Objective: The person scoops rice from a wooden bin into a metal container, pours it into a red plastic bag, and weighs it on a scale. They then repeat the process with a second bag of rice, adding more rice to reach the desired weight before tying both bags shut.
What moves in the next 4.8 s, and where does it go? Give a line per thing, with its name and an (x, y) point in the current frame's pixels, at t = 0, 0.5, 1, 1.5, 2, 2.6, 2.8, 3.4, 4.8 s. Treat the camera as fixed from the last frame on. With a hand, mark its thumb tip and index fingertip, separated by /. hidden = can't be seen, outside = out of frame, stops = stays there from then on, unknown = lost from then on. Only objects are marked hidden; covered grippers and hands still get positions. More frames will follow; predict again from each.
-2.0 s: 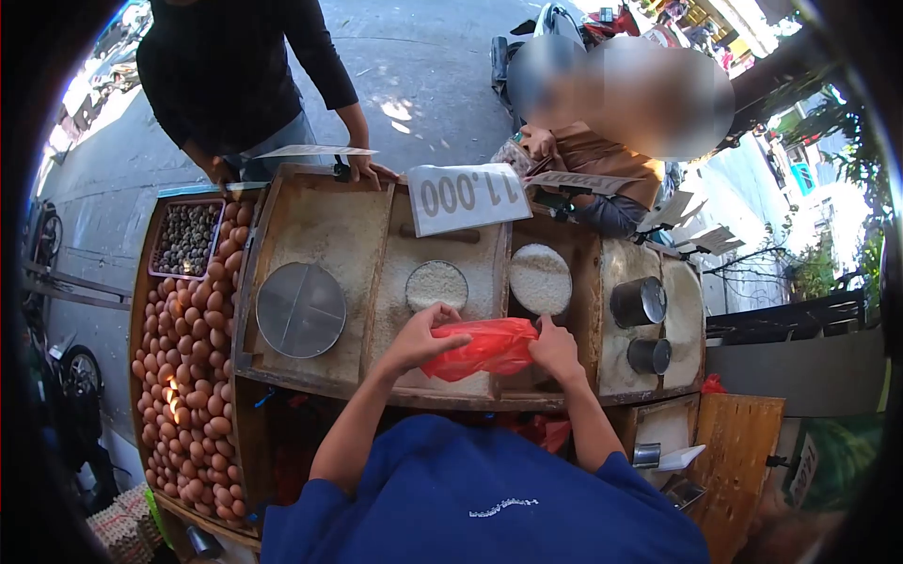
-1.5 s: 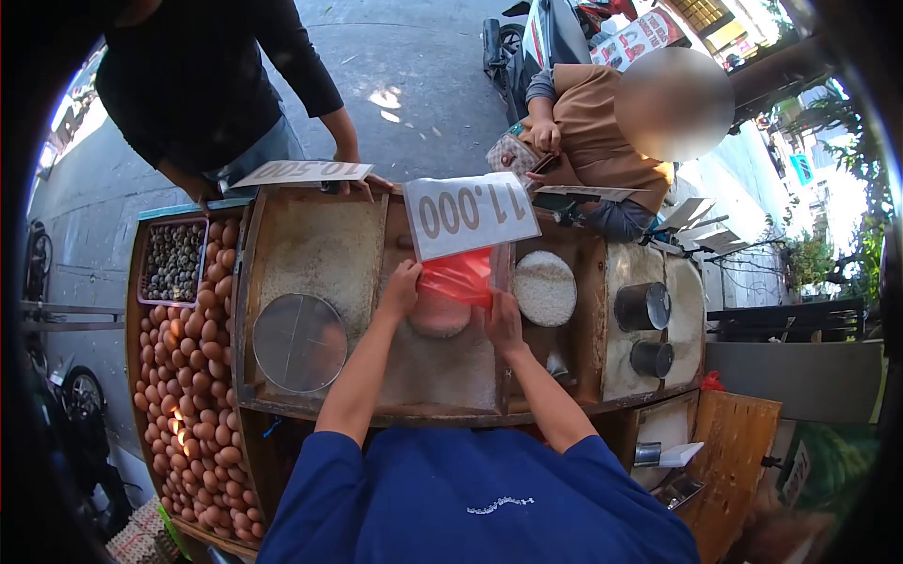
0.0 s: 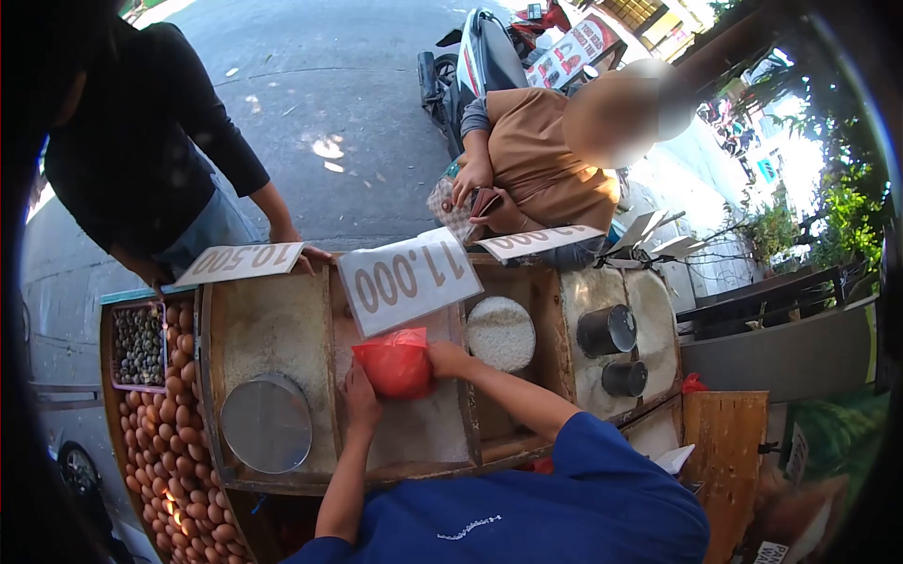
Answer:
small red plastic bag: (394, 364) (397, 364) (413, 391) (393, 401) (392, 397) (382, 415) (384, 414) (390, 425) (405, 435)
medium metal measuring can: hidden hidden (409, 397) (426, 431) (408, 438) (405, 446) (406, 448) (430, 415) (391, 349)
left hand: (373, 392)/(358, 355) (381, 386)/(365, 355) (398, 425)/(368, 373) (384, 418)/(391, 433) (372, 448)/(366, 432) (376, 465)/(377, 460) (375, 463)/(376, 460) (407, 466)/(390, 450) (403, 448)/(385, 430)
right hand: (433, 366)/(428, 354) (425, 372)/(413, 341) (442, 409)/(434, 362) (418, 387)/(426, 398) (417, 469)/(383, 433) (420, 478)/(383, 440) (417, 479)/(386, 437) (449, 441)/(452, 361) (427, 436)/(431, 414)

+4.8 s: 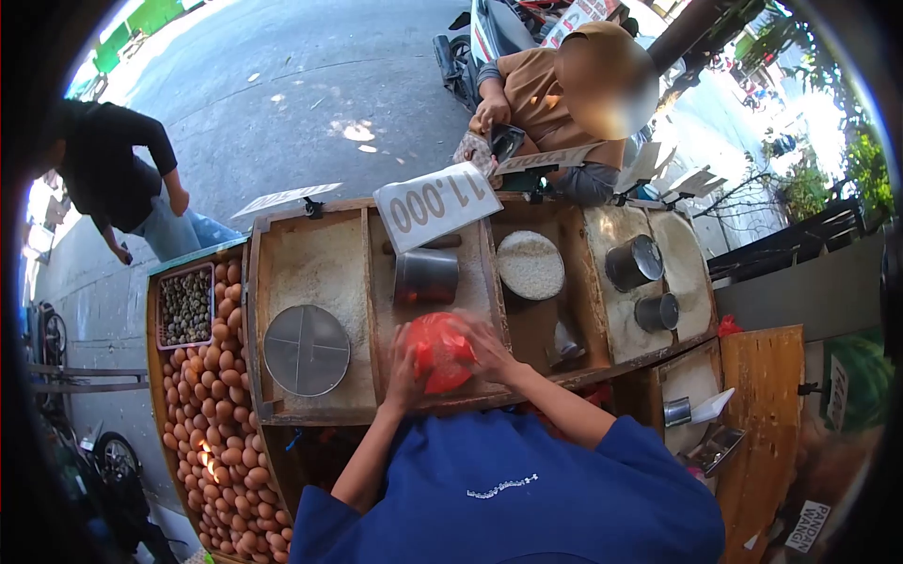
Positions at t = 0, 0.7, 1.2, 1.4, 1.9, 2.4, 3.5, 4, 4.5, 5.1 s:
large red plastic bag: hidden hidden hidden hidden (529, 411) (574, 415) (613, 423) (623, 423) (630, 424) (610, 422)
left hand: (434, 354)/(417, 337) (429, 329)/(428, 324) (429, 343)/(425, 339) (427, 335)/(427, 337) (398, 330)/(391, 325) (574, 460)/(573, 457) (629, 431)/(616, 425) (621, 419)/(623, 420) (627, 429)/(621, 429) (595, 399)/(597, 398)
right hand: (457, 342)/(460, 317) (419, 326)/(423, 318) (430, 333)/(418, 314) (440, 345)/(429, 326) (479, 354)/(483, 355) (583, 441)/(596, 428) (623, 409)/(623, 410) (628, 445)/(634, 441) (654, 434)/(649, 443) (623, 453)/(623, 442)

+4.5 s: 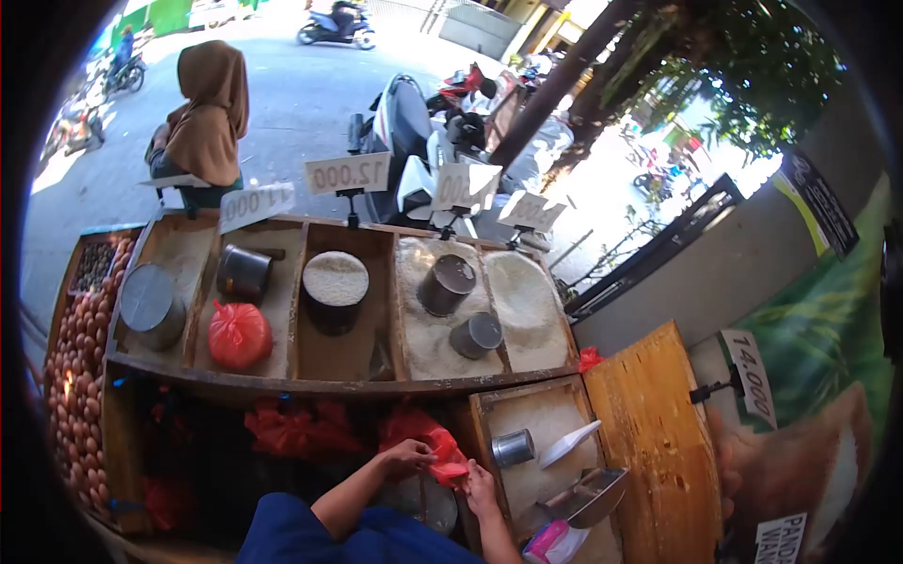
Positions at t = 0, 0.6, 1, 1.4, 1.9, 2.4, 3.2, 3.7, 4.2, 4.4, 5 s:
large red plastic bag: (429, 444) (422, 451) (438, 483) (454, 436) (228, 409) (163, 376) (234, 339) (269, 290) (286, 269) (308, 293) (272, 288)
left hand: (432, 455)/(430, 457) (415, 433)/(419, 433) (420, 446)/(420, 446) (349, 475)/(380, 432) (137, 438)/(155, 408) (135, 438)/(141, 417) (234, 312)/(240, 310) (241, 353)/(192, 343) (276, 293)/(260, 280) (282, 300)/(274, 290) (234, 311)/(227, 301)
right hand: (469, 462)/(465, 474) (432, 485)/(435, 474) (468, 495)/(476, 475) (550, 404)/(554, 379) (327, 266)/(342, 241) (182, 260)/(193, 241) (278, 298)/(282, 299) (318, 222)/(312, 222) (298, 234)/(287, 238) (292, 244)/(284, 248) (325, 286)/(317, 279)

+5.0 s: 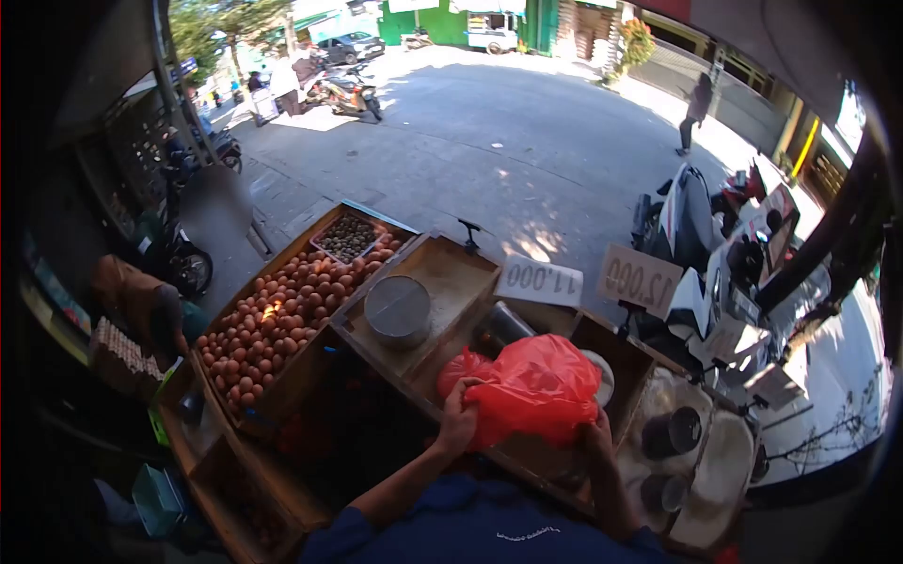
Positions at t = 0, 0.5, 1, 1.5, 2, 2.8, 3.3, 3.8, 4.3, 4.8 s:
large red plastic bag: (531, 391) (617, 400) (623, 369) (615, 371) (604, 373) (585, 396) (586, 397) (583, 400) (579, 396) (603, 394)
left hand: (487, 397)/(485, 384) (578, 365)/(589, 347) (586, 350)/(590, 343) (575, 364)/(576, 354) (558, 384)/(557, 366) (533, 419)/(529, 409) (563, 419)/(556, 397) (558, 419)/(540, 395) (573, 399)/(559, 372) (587, 408)/(568, 362)
right hand: (578, 416)/(575, 402) (658, 402)/(657, 400) (606, 403)/(613, 391) (606, 398)/(608, 394) (610, 394)/(608, 391) (597, 452)/(597, 446) (609, 343)/(599, 350) (611, 379)/(600, 366) (601, 395)/(582, 367) (635, 390)/(615, 355)

